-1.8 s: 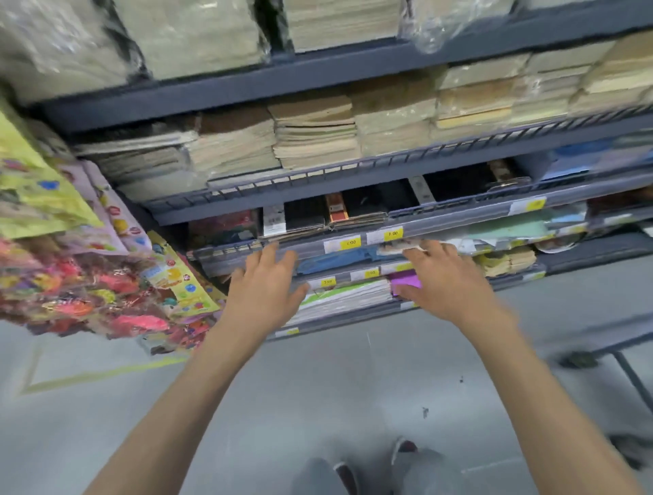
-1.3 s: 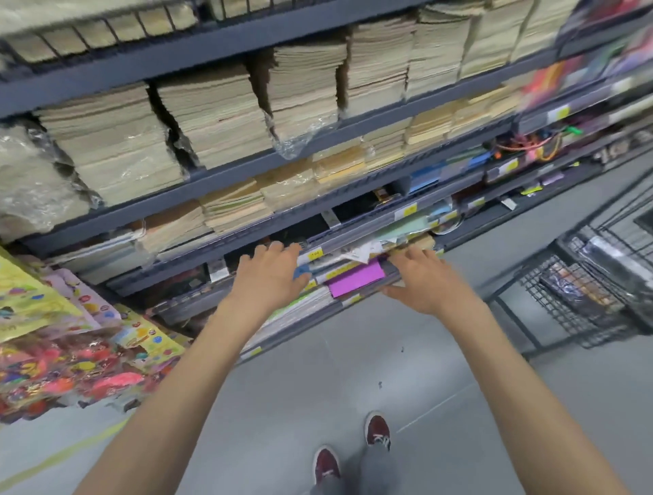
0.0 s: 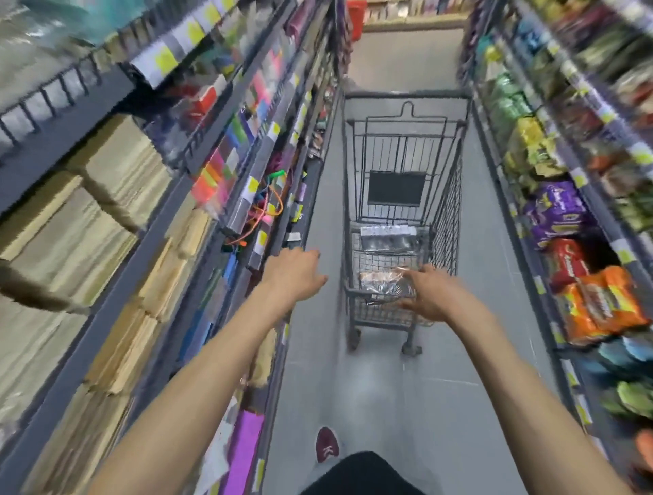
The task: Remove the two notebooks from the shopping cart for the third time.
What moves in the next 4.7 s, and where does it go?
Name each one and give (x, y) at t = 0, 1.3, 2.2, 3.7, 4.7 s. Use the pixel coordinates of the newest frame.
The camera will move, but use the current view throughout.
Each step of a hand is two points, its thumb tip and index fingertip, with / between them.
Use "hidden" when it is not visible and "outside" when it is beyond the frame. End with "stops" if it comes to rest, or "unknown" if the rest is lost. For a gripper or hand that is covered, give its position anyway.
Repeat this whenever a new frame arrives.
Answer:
black notebook with white band: (389, 239) (389, 239) (391, 238) (394, 223) (472, 163)
black notebook with orange and brown band: (387, 284) (387, 284) (386, 284) (391, 261) (525, 244)
left hand: (325, 273)/(309, 261) (391, 198)/(389, 195) (369, 232)/(382, 223) (384, 212)/(390, 208) (426, 158)/(441, 147)
right hand: (395, 305)/(404, 275) (408, 243)/(428, 240) (371, 279)/(397, 293) (392, 258)/(407, 264) (503, 265)/(545, 260)

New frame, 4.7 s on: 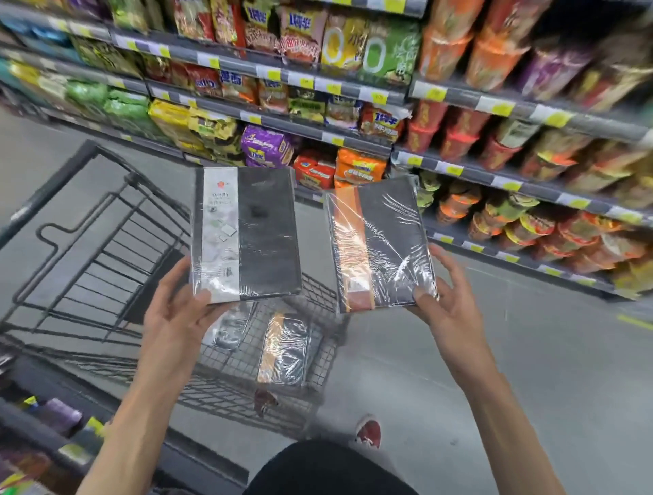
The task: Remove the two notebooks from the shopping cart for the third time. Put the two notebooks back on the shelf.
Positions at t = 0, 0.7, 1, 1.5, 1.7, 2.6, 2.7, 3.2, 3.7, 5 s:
black notebook with white band: (246, 234) (581, 199) outside outside outside outside outside outside outside outside
black notebook with orange and brown band: (381, 244) outside outside outside outside outside outside outside outside outside
left hand: (208, 294)/(197, 260) (519, 252)/(509, 206) outside outside outside outside outside outside outside outside
right hand: (413, 290)/(426, 249) outside outside outside outside outside outside outside outside outside

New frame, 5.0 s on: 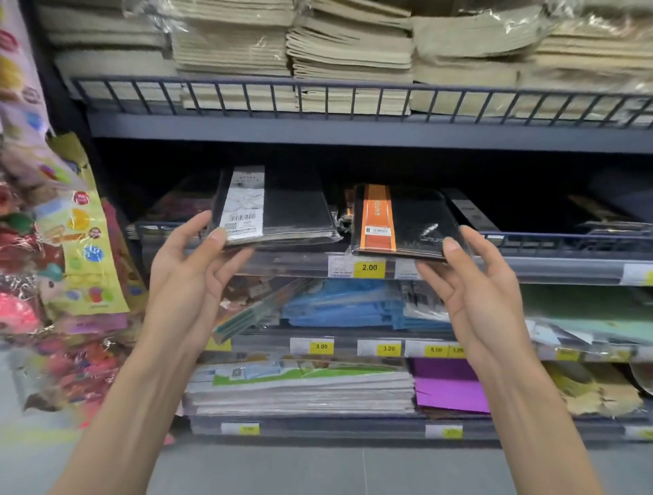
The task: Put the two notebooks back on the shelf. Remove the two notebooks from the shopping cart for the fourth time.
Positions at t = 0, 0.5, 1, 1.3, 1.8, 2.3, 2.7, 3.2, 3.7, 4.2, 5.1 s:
black notebook with white band: (276, 206) (272, 196) (274, 190) (280, 187) (287, 185) (287, 182) (287, 182) (293, 167) (293, 167) (293, 167) hidden
black notebook with orange and brown band: (405, 220) (399, 212) (391, 204) (391, 197) (388, 193) (389, 191) (389, 192) (396, 175) (396, 175) hidden hidden
left hand: (219, 235)/(215, 216) (224, 215)/(217, 204) (242, 215)/(223, 200) (242, 206)/(225, 192) (250, 201)/(228, 188) (253, 203)/(230, 190) (247, 207)/(227, 193) (246, 252)/(235, 242) (308, 117)/(283, 127) outside outside
right hand: (446, 244)/(458, 223) (420, 238)/(449, 212) (408, 232)/(443, 209) (413, 221)/(442, 199) (403, 214)/(438, 202) (401, 213)/(435, 201) (411, 220)/(441, 205) (428, 266)/(456, 241) (579, 119)/(588, 120) unknown

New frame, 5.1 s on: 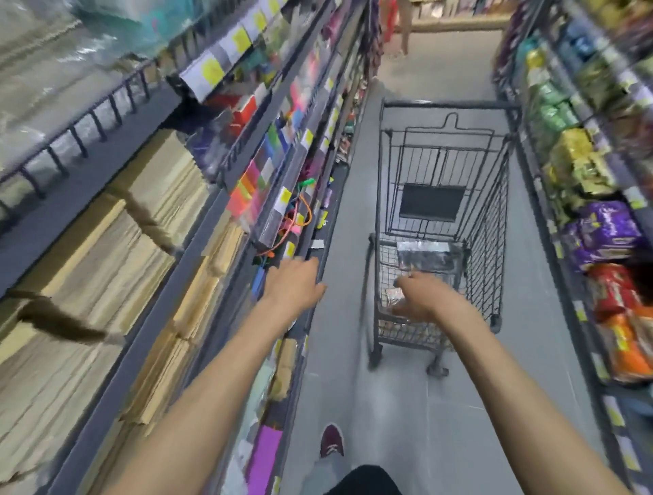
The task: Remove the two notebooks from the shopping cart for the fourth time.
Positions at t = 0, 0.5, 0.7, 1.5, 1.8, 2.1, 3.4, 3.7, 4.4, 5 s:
black notebook with white band: (425, 256) (425, 256) (425, 256) (425, 256) (425, 256) (426, 256) (425, 259) (431, 252) (425, 223) (463, 188)
black notebook with orange band: (401, 297) (401, 297) (401, 297) (401, 297) (401, 297) (419, 307) (420, 302) (429, 295) (444, 278) (467, 259)
left hand: (321, 279)/(309, 268) (396, 235)/(391, 230) (414, 228)/(414, 221) (416, 236)/(420, 235) (405, 243)/(421, 242) (406, 251)/(422, 242) (404, 257)/(410, 244) (411, 247)/(425, 232) (419, 216)/(420, 208) (434, 179)/(447, 168)
right hand: (387, 308)/(398, 285) (429, 284)/(446, 276) (438, 274)/(451, 275) (420, 286)/(427, 294) (405, 304)/(418, 310) (398, 305)/(415, 313) (400, 308)/(419, 309) (413, 302)/(433, 300) (444, 283)/(463, 278) (469, 270)/(492, 269)

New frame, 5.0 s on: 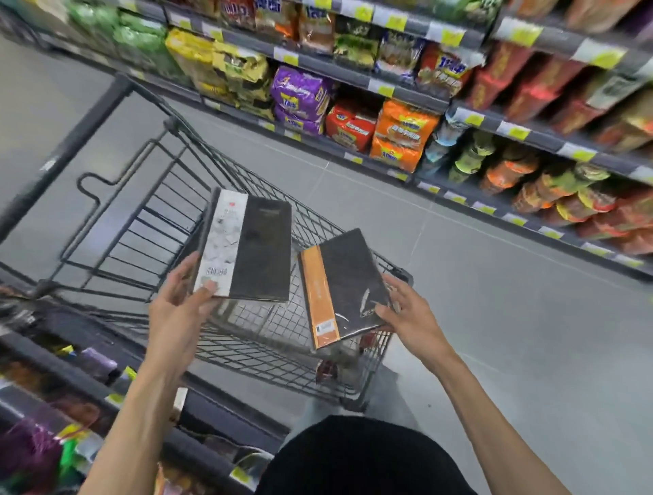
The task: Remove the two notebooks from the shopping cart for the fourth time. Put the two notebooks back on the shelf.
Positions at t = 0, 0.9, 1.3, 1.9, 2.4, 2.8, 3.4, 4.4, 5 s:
black notebook with white band: (245, 246) outside outside outside outside outside outside outside outside
black notebook with orange band: (345, 288) outside outside outside outside outside outside outside outside
left hand: (215, 287)/(203, 257) (623, 248)/(625, 192) outside outside outside outside outside outside outside
right hand: (375, 306)/(379, 275) outside outside outside outside outside outside outside outside

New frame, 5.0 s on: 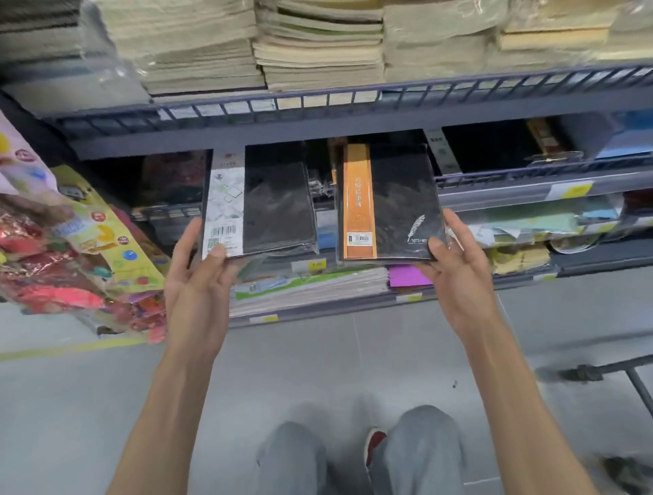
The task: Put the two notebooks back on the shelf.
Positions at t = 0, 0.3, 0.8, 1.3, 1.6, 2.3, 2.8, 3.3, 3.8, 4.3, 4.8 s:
black notebook with white band: (259, 199) (260, 193) (262, 198) (263, 200) (262, 195) (266, 177) (266, 169) stops
black notebook with orange band: (390, 202) (378, 196) (371, 199) (377, 195) (376, 191) (369, 166) stops
left hand: (222, 251)/(203, 222) (226, 237)/(207, 211) (233, 231)/(215, 207) (245, 237)/(211, 209) (244, 226)/(211, 210) (249, 201)/(218, 201) (250, 194)/(221, 193) (243, 197)/(218, 191) (291, 226)/(290, 227) (252, 223)/(241, 218) (234, 201)/(211, 185)
right hand: (431, 243)/(441, 210) (418, 229)/(428, 202) (413, 223)/(421, 189) (400, 221)/(428, 183) (398, 214)/(426, 189) (390, 182)/(414, 165) (388, 173)/(413, 157) (398, 177)/(424, 156) (408, 183)/(428, 161) (351, 212)/(365, 195) (299, 202)/(315, 186)

